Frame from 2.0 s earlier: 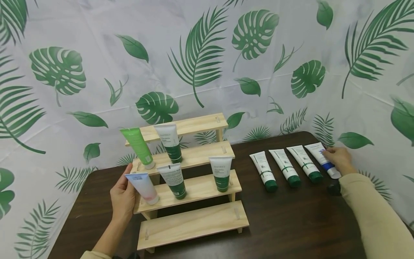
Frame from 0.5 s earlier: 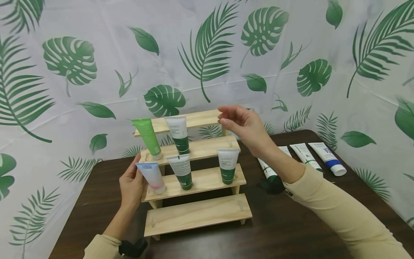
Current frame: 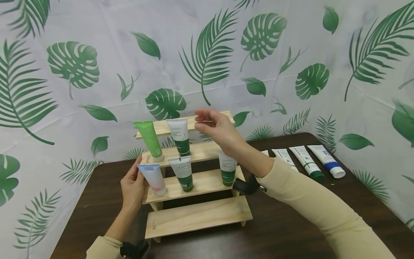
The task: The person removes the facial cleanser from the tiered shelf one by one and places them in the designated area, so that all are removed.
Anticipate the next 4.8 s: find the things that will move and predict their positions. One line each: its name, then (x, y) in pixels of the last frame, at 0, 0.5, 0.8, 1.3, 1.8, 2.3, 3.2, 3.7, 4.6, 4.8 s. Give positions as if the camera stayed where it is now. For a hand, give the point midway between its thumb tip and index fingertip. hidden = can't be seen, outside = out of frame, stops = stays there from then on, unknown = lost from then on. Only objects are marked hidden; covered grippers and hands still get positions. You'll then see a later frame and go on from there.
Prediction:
white and dark green cleanser tube: (180, 137) (180, 137) (180, 136) (180, 137) (186, 133) (218, 121) (275, 165) (282, 202) (285, 214) (286, 214)
right hand: (197, 119) (185, 124) (183, 126) (183, 127) (191, 121) (226, 111) (280, 153) (282, 187) (282, 199) (283, 200)

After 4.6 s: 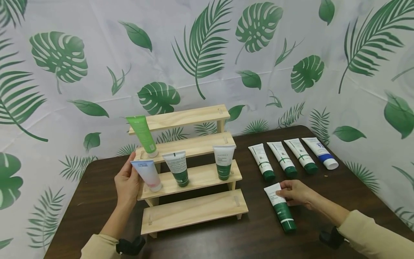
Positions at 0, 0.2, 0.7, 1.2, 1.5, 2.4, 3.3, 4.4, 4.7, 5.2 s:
lime green cleanser tube: (144, 135) (144, 135) (144, 135) (144, 135) (144, 135) (144, 135) (144, 135) (152, 130) (162, 122) (197, 113)
right hand: (278, 192) (278, 193) (279, 193) (283, 190) (280, 164) (179, 119) (146, 122) (152, 118) (164, 111) (203, 103)

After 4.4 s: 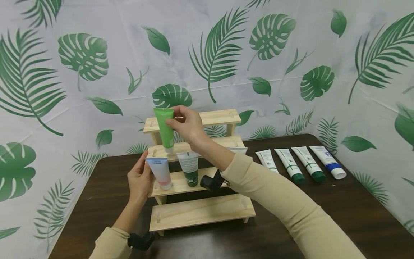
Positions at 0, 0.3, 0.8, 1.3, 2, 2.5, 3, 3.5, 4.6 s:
lime green cleanser tube: (166, 129) (177, 122) (213, 115) (269, 120) (310, 177) (316, 199) (317, 208) stops
right hand: (169, 117) (182, 111) (220, 105) (274, 112) (309, 163) (312, 183) (310, 193) stops

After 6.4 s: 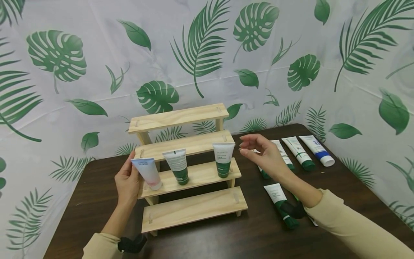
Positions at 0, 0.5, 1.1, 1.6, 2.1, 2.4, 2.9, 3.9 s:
white and dark green cleanser tube: (223, 160) (223, 160) (223, 160) (227, 158) (253, 153) (276, 156) (302, 171) (318, 191)
right hand: (243, 145) (233, 149) (230, 150) (235, 150) (263, 147) (284, 148) (307, 158) (317, 176)

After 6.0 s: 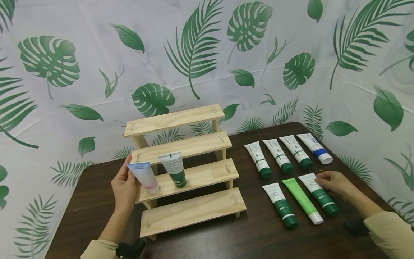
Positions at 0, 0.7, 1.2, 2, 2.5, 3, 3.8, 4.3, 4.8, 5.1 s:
white and dark green tube with small print: (174, 169) (174, 169) (174, 169) (174, 169) (174, 169) (175, 170) (175, 169) (177, 169) (186, 167) (195, 166)
right hand: (318, 178) (302, 158) (266, 148) (207, 152) (188, 156) (180, 157) (177, 159) (179, 159) (189, 157) (199, 156)

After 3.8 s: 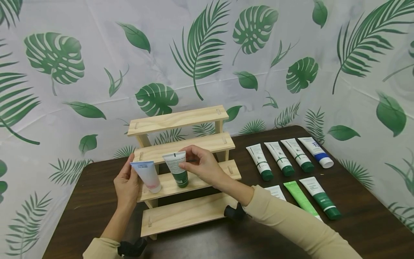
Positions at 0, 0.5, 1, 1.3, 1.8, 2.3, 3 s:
white and dark green tube with small print: (178, 169) (179, 169) (189, 167) (198, 167) (219, 163) (249, 157) (293, 160)
right hand: (181, 160) (183, 160) (193, 157) (203, 157) (225, 152) (255, 145) (297, 148)

